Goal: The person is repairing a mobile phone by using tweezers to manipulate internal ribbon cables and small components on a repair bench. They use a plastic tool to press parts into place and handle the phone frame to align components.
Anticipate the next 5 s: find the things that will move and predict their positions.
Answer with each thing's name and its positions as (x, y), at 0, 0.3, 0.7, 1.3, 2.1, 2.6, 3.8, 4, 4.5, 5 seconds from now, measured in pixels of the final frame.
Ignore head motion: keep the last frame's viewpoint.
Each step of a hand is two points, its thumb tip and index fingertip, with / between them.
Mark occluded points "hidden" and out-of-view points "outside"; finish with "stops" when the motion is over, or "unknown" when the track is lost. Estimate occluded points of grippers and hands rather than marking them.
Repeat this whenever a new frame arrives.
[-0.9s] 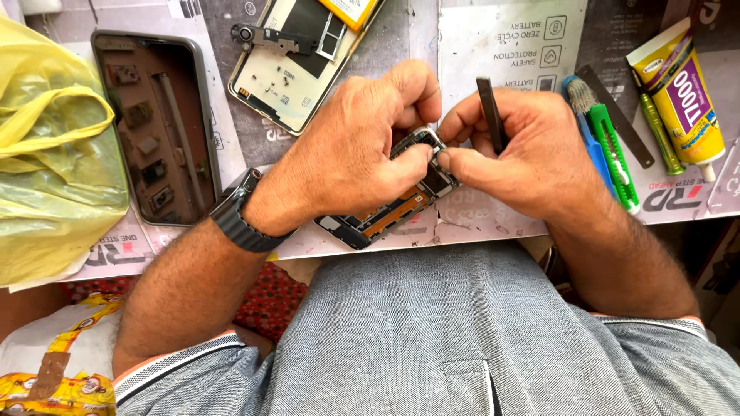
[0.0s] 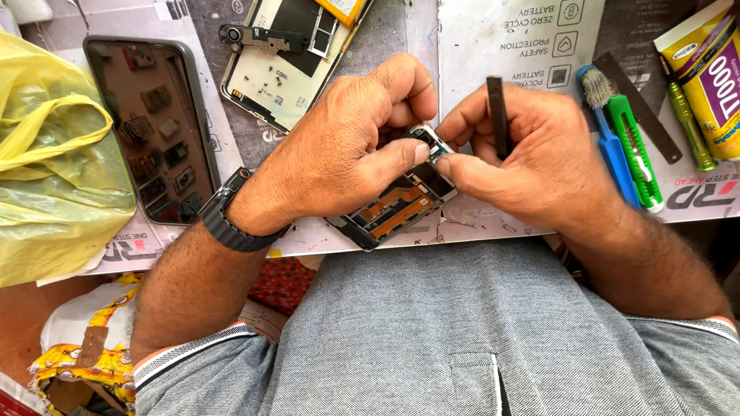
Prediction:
opened phone frame with orange ribbon cables: (397, 193) (395, 199) (393, 205) (417, 176) (422, 115) (408, 124) (400, 183) (395, 181) (399, 171) (404, 171)
flat black pry tool: (498, 118) (495, 119) (493, 115) (496, 58) outside outside (499, 75) (510, 75) (520, 83) (517, 93)
left hand: (417, 149)/(418, 114) (416, 152)/(418, 119) (406, 151)/(413, 120) (434, 120)/(444, 75) (438, 63)/(443, 29) (425, 65)/(421, 40) (417, 121)/(412, 108) (416, 122)/(411, 108) (417, 114)/(416, 99) (417, 123)/(417, 105)
right hand: (447, 163)/(449, 141) (442, 160)/(448, 143) (442, 164)/(445, 145) (460, 120)/(461, 114) (478, 57)/(473, 39) (457, 66)/(464, 65) (443, 133)/(448, 127) (454, 135)/(450, 121) (455, 129)/(459, 119) (460, 136)/(456, 124)

